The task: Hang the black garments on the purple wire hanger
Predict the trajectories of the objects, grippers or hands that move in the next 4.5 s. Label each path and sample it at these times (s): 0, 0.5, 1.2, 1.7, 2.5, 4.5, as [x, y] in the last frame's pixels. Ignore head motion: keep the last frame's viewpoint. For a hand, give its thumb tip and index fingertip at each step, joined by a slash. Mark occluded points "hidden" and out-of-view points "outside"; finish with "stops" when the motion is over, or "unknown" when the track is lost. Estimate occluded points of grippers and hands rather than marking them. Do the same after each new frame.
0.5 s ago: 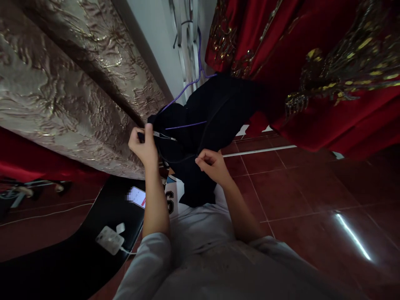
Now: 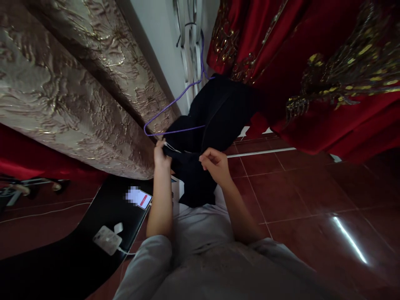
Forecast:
black garment: [206, 133] [216, 132] [209, 170] [210, 173] [200, 154] [216, 125]
left hand: [172, 140]/[165, 145] [216, 158]/[224, 159] [209, 149]/[215, 142] [198, 168]/[192, 168] [159, 147]/[159, 144] [167, 99]/[167, 88]
right hand: [201, 155]/[204, 161] [217, 137]/[215, 120] [214, 147]/[209, 155] [210, 170]/[216, 167] [222, 123]/[232, 129] [285, 101]/[287, 100]

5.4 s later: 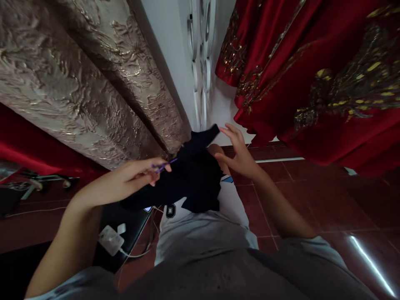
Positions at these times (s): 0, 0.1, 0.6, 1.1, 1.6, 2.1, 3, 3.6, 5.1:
black garment: [188, 175] [182, 175] [199, 123] [212, 136] [201, 137] [208, 136] [200, 135] [203, 132] [207, 146]
purple wire hanger: [168, 163] [162, 152] [191, 76] [203, 101] stops
left hand: [160, 160]/[161, 147] [157, 148]/[158, 138] [178, 146]/[187, 131] [200, 152]/[197, 138] [199, 164]/[201, 158] [198, 174]/[198, 177] [200, 164]/[199, 168] [195, 129]/[196, 127] [168, 147]/[169, 152]
right hand: [215, 156]/[216, 136] [216, 152]/[214, 147] [264, 83]/[261, 100] [254, 142]/[257, 143] [209, 156]/[210, 162] [202, 163]/[209, 178] [212, 135]/[208, 144] [201, 130]/[198, 142] [218, 152]/[216, 156]

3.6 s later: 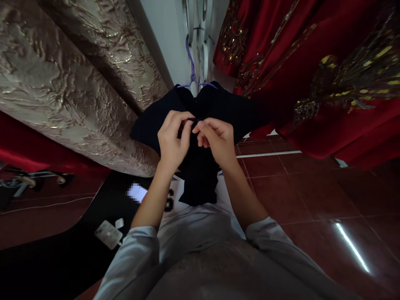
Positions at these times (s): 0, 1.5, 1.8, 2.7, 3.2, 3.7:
black garment: [200, 125] [204, 140] [209, 143] [201, 173] [189, 155] [189, 152]
purple wire hanger: [196, 86] [196, 86] [196, 86] [196, 86] [196, 86] [191, 101]
left hand: [191, 121]/[192, 119] [164, 141]/[164, 147] [217, 159]/[218, 161] [197, 151]/[203, 155] [150, 148]/[153, 146] [143, 119]/[142, 124]
right hand: [197, 123]/[194, 135] [215, 146]/[213, 151] [219, 144]/[217, 135] [195, 162]/[192, 158] [195, 126]/[191, 118] [209, 125]/[213, 132]

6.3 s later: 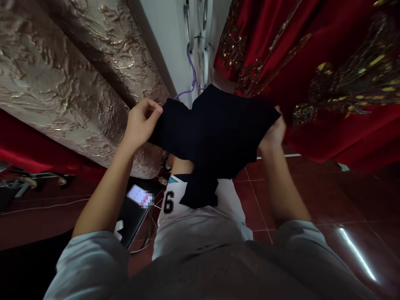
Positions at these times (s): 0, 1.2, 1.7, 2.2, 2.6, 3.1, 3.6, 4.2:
black garment: [212, 133] [172, 175] [198, 130] [202, 133] [202, 136] [202, 131] [198, 128] [204, 132]
purple wire hanger: [193, 90] [168, 136] [207, 83] [192, 106] stops
left hand: [165, 109]/[162, 107] [172, 139]/[168, 130] [167, 140]/[168, 138] [175, 156]/[172, 154] [177, 163]/[175, 161] [202, 161]/[203, 162] [205, 149]/[204, 139] [135, 117]/[144, 119]

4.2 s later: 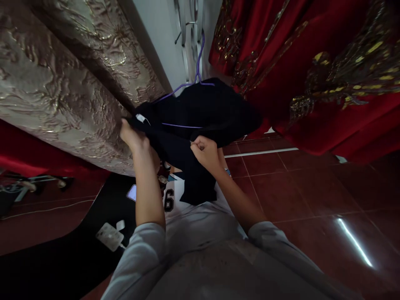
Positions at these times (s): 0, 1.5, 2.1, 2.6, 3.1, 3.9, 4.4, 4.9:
black garment: [200, 129] [203, 163] [211, 161] [210, 163] [196, 171] [195, 159] [212, 139] [212, 134]
purple wire hanger: [193, 98] [193, 98] [193, 98] [193, 98] [193, 98] [202, 105] [193, 86] [193, 86]
right hand: [192, 145]/[197, 151] [190, 169]/[198, 148] [215, 139]/[223, 132] [213, 134]/[216, 129] [199, 132]/[195, 132] [218, 132]/[222, 138] [259, 103]/[257, 110] unknown

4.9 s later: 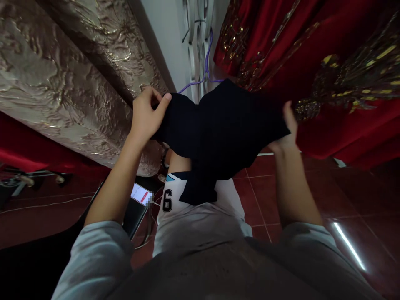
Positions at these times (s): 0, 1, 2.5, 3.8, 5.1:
black garment: [216, 133] [218, 146] [205, 129] [199, 130] [207, 134]
left hand: [171, 96]/[166, 96] [180, 104]/[192, 101] [191, 149]/[194, 144] [199, 162]/[200, 165] unknown

